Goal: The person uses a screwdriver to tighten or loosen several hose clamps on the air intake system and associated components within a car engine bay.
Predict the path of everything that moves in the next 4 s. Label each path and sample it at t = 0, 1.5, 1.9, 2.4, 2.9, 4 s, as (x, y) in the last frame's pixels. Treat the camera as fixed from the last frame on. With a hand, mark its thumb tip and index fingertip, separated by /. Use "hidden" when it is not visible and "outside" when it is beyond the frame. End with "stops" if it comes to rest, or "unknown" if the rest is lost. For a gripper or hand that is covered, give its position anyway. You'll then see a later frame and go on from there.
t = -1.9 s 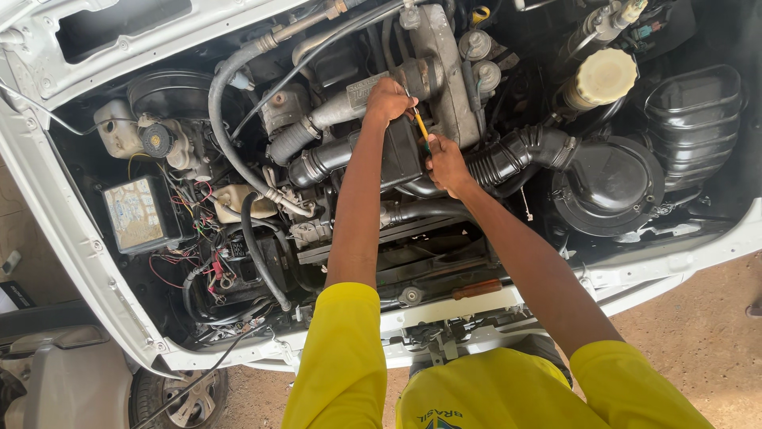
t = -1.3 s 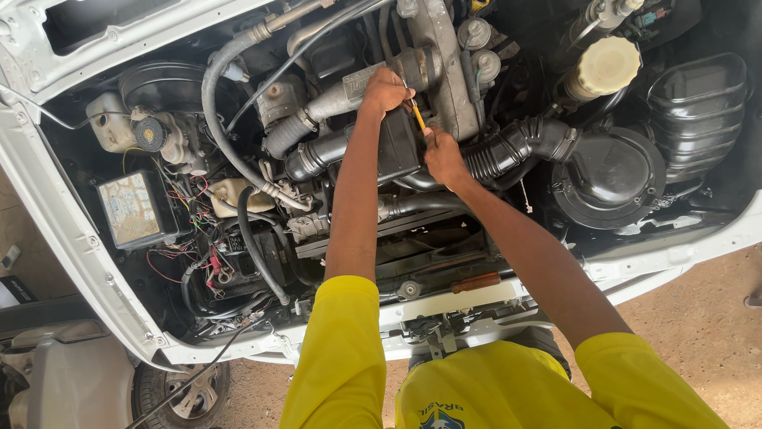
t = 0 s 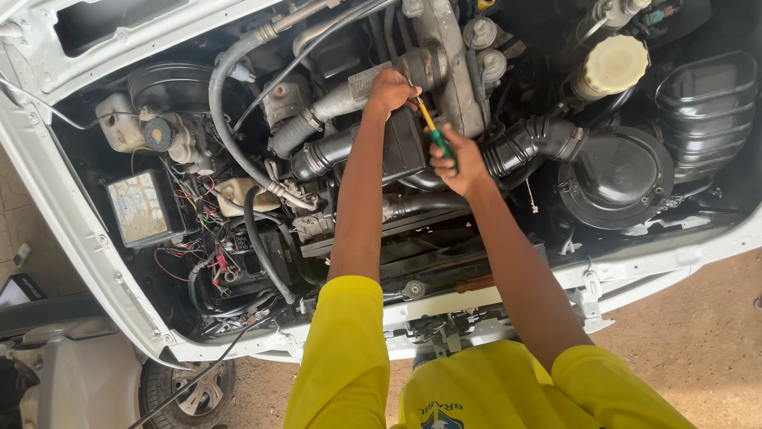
right hand: (447, 124)/(428, 132) (431, 127)/(428, 133) (434, 128)/(429, 146) (433, 132)/(428, 142) (429, 132)/(432, 133) (431, 141)/(438, 137)

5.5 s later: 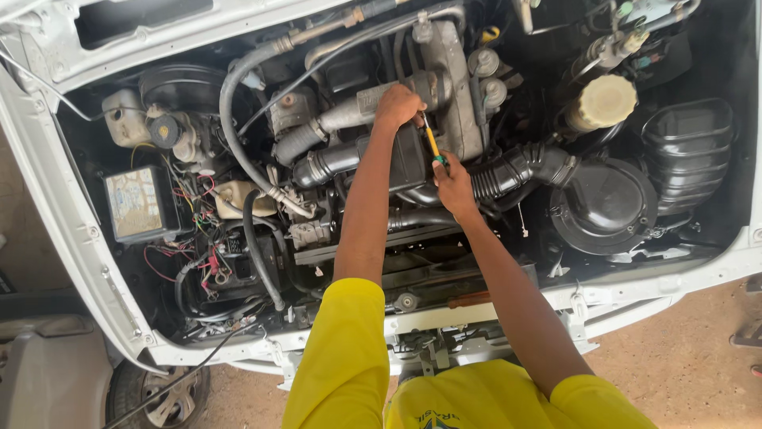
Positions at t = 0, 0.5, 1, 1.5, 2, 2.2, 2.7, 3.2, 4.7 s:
green and yellow screwdriver: (433, 145) (449, 184) (401, 179) (330, 129) (329, 165) (343, 191) (350, 201) (336, 211) (311, 201)
left hand: (423, 105)/(419, 113) (412, 79)/(413, 84) (392, 240)/(395, 242) (395, 256)/(395, 257) (394, 257)/(393, 259) (398, 259)/(397, 260) (384, 252)/(383, 249) (360, 231)/(369, 229) (310, 166)/(317, 164)
right hand: (435, 162)/(437, 153) (447, 208)/(452, 194) (409, 199)/(417, 182) (341, 131)/(337, 122) (340, 169)/(343, 161) (353, 203)/(357, 189) (354, 218)/(355, 217) (342, 222)/(339, 220) (316, 203)/(312, 206)

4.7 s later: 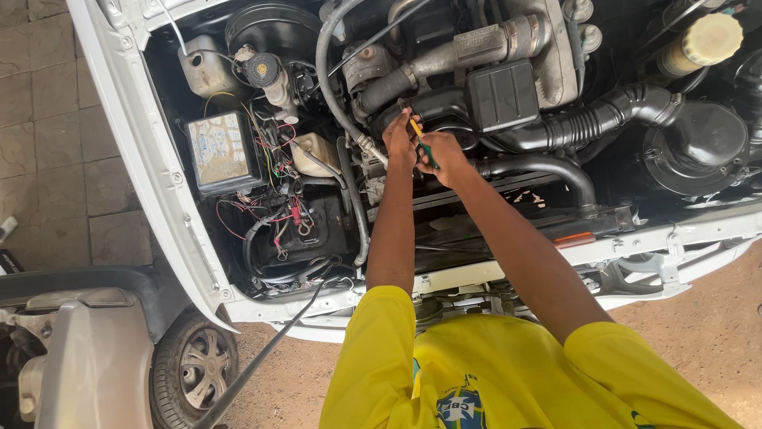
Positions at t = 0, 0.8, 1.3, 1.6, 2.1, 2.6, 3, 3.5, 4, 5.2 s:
green and yellow screwdriver: (419, 135) (417, 135) (414, 137) (419, 136) (416, 137) (416, 137) (412, 126) (417, 138) (417, 140) (448, 141)
left hand: (405, 109)/(409, 108) (401, 99)/(414, 99) (409, 101)/(418, 106) (409, 98)/(421, 101) (403, 102)/(416, 103) (402, 98)/(410, 103) (404, 103)/(414, 109) (403, 105)/(419, 103) (403, 110)/(417, 109) (409, 110)/(394, 105)
right hand: (424, 136)/(418, 141) (421, 131)/(412, 138) (411, 148)/(409, 145) (423, 136)/(420, 140) (422, 138)/(420, 141) (424, 137)/(418, 141) (410, 143)/(415, 144) (426, 141)/(421, 145) (425, 147)/(420, 150) (455, 150)/(448, 150)

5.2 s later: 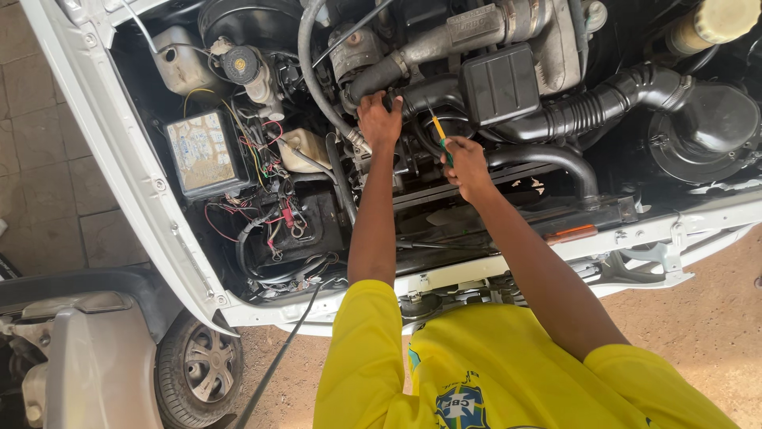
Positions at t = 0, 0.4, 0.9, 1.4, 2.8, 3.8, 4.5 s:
green and yellow screwdriver: (441, 132) (453, 145) (454, 159) (452, 160) (422, 148) stops
left hand: (398, 99)/(382, 93) (396, 87)/(384, 93) (390, 86)/(381, 94) (389, 89)/(386, 100) (404, 126)/(393, 90) stops
right hand: (448, 142)/(440, 142) (462, 158)/(453, 156) (462, 171)/(455, 171) (460, 172)/(454, 169) (429, 154)/(419, 157) (426, 159)/(422, 156) (422, 166)/(417, 160)

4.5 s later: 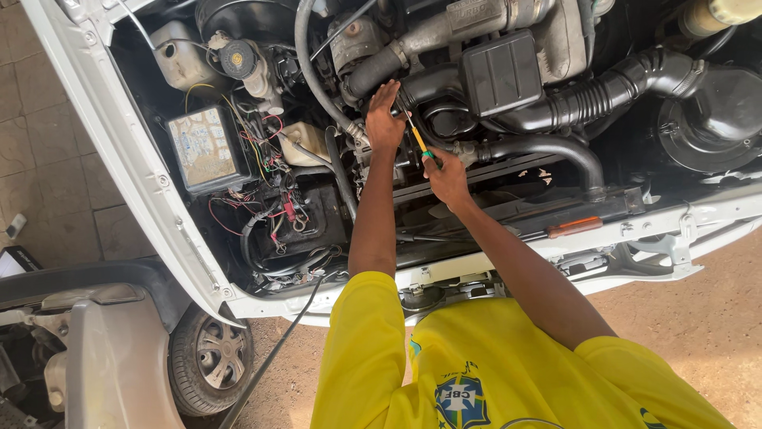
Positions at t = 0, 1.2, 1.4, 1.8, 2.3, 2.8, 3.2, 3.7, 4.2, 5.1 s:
right hand: (425, 158)/(420, 151) (419, 160)/(416, 150) (428, 151)/(413, 153) (426, 156)/(433, 148) (432, 139)/(420, 131) (423, 162)/(427, 141) (422, 161)/(426, 141) (424, 163)/(427, 144) (423, 163)/(427, 144) (422, 152)/(423, 131)

